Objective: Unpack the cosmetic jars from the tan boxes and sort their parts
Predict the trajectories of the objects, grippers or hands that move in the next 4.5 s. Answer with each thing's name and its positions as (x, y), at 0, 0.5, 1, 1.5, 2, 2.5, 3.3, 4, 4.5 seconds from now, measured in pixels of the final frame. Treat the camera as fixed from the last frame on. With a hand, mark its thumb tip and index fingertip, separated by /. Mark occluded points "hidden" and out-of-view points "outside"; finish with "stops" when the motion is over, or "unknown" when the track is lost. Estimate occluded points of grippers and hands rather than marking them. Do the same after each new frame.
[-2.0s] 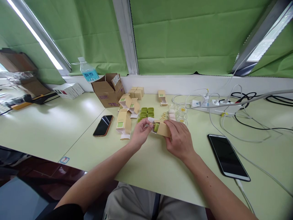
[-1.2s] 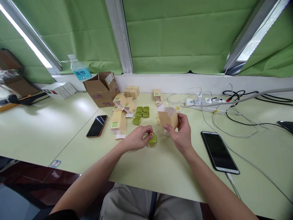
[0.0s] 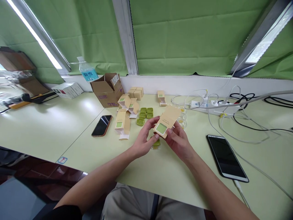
tan box with green label: (167, 121) (165, 122) (160, 125) (161, 123) (169, 118) (167, 120) (169, 118) (163, 115) (160, 108)
left hand: (160, 135)/(160, 118) (160, 135)/(159, 120) (154, 141)/(154, 120) (153, 142)/(153, 119) (161, 135)/(158, 120) (162, 132)/(157, 122) (156, 134)/(162, 131) (153, 114)/(150, 119) unknown
right hand: (168, 128)/(165, 120) (165, 131)/(163, 121) (158, 136)/(163, 122) (159, 135)/(166, 122) (171, 124)/(170, 118) (167, 124)/(169, 120) (170, 122)/(169, 119) (169, 122)/(170, 119) (165, 126)/(163, 127)

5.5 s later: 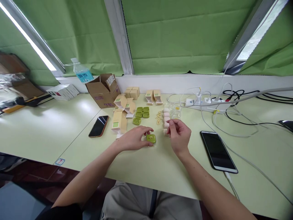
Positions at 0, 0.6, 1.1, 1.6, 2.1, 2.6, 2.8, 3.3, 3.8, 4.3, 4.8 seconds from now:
green jar lid: (151, 138) (147, 127) (149, 128) (144, 126) (144, 126) (145, 127) (143, 128) (144, 129) (144, 129) hidden hidden
clear jar cup with yellow sticker: (151, 143) (150, 130) (152, 131) (164, 126) (179, 131) stops
small gold ring: (151, 137) (144, 125) hidden hidden hidden hidden hidden hidden hidden hidden hidden
left hand: (153, 145)/(154, 132) (151, 126)/(152, 128) (148, 124)/(153, 126) (142, 121)/(146, 124) (142, 123)/(148, 125) (145, 124)/(149, 128) (145, 125)/(146, 130) (146, 124)/(149, 122) (150, 130)/(153, 125) (146, 128)/(151, 129) (147, 125)/(151, 129)
right hand: (169, 120)/(167, 123) (149, 137)/(152, 124) (152, 135)/(151, 124) (164, 130)/(162, 116) (180, 136)/(181, 127) (164, 126)/(160, 120) (153, 132)/(143, 127) (152, 132)/(146, 128) (151, 132)/(148, 124) (150, 133)/(147, 128) (151, 132)/(149, 127)

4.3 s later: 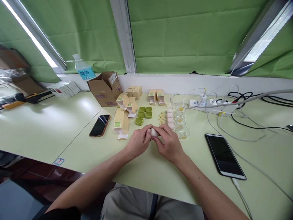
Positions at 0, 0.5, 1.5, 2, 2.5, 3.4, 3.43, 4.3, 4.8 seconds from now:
green jar lid: hidden hidden (149, 126) (150, 126) (150, 126) (151, 127) (151, 127) (153, 131) (153, 134)
white makeup sponge: (155, 132) (155, 130) (172, 141) (172, 141) (172, 143) (172, 142) (172, 142) hidden hidden
left hand: (150, 129)/(154, 130) (150, 126)/(154, 130) (149, 130)/(148, 120) (149, 131)/(148, 121) (150, 131)/(148, 121) (150, 131)/(149, 122) (150, 131)/(149, 122) (156, 137)/(156, 125) (159, 141)/(158, 128)
right hand: (154, 134)/(151, 129) (155, 133)/(153, 128) (176, 143)/(172, 139) (174, 144)/(173, 138) (174, 147)/(174, 140) (175, 145)/(175, 136) (175, 145)/(175, 136) (159, 129)/(153, 132) (159, 130)/(156, 133)

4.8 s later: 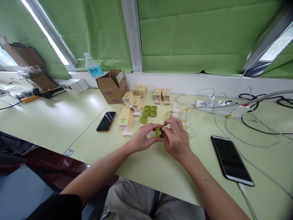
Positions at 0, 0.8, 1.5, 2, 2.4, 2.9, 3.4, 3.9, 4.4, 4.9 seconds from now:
green jar lid: (158, 132) (157, 130) (149, 121) (155, 120) stops
tan box with green label: (142, 92) (142, 92) (142, 92) (142, 92) (142, 92) (142, 92) (144, 90) (145, 91) (172, 117) (167, 128)
left hand: (163, 140)/(162, 127) (162, 136)/(162, 125) (148, 126)/(149, 117) (154, 123)/(155, 116) (151, 120)/(153, 112) (142, 97)/(141, 88) (144, 97)/(144, 90) (145, 97)/(145, 89) (168, 112)/(163, 104) (162, 129)/(161, 117)
right hand: (164, 129)/(161, 131) (164, 129)/(160, 128) (171, 126)/(166, 127) (179, 123)/(173, 123) (172, 129)/(166, 131) (157, 142)/(154, 147) (156, 142)/(155, 149) (158, 141)/(155, 146) (165, 126)/(174, 109) (172, 131)/(164, 123)

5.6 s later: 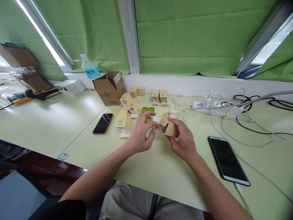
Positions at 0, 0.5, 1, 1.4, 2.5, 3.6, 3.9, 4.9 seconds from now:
tan box with green label: (170, 128) (166, 131) (173, 125) (180, 121) (173, 121) (168, 121) (166, 123) (164, 124)
clear jar with green lid: hidden hidden (151, 121) (160, 141) (159, 147) stops
left hand: (153, 128)/(160, 130) (159, 130)/(161, 129) (148, 116)/(144, 120) (161, 137)/(157, 137) (164, 135)/(165, 117) (164, 135)/(159, 118) (166, 137)/(161, 119) (165, 138)/(162, 121)
right hand: (169, 133)/(168, 121) (170, 135)/(164, 122) (176, 131)/(175, 117) (174, 126)/(183, 116) (171, 129)/(170, 118) (165, 131)/(170, 121) (163, 133)/(170, 117) (164, 133)/(172, 121)

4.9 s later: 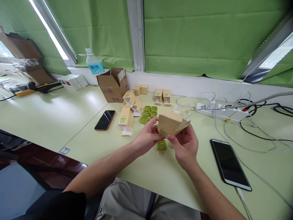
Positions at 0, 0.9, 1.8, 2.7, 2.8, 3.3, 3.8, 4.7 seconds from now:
tan box with green label: (171, 124) (166, 124) (170, 124) (174, 121) (174, 122) (173, 124) (167, 107) (177, 123)
left hand: (169, 139)/(166, 121) (162, 128)/(158, 114) (152, 125)/(158, 116) (155, 124)/(162, 127) (158, 125)/(161, 131) (164, 129)/(165, 117) (160, 120)/(157, 111) (167, 127)/(164, 127)
right hand: (169, 133)/(177, 121) (166, 133)/(169, 117) (169, 130)/(171, 117) (174, 129)/(177, 114) (174, 129)/(176, 114) (172, 130)/(174, 116) (174, 126)/(185, 123) (175, 124)/(179, 119)

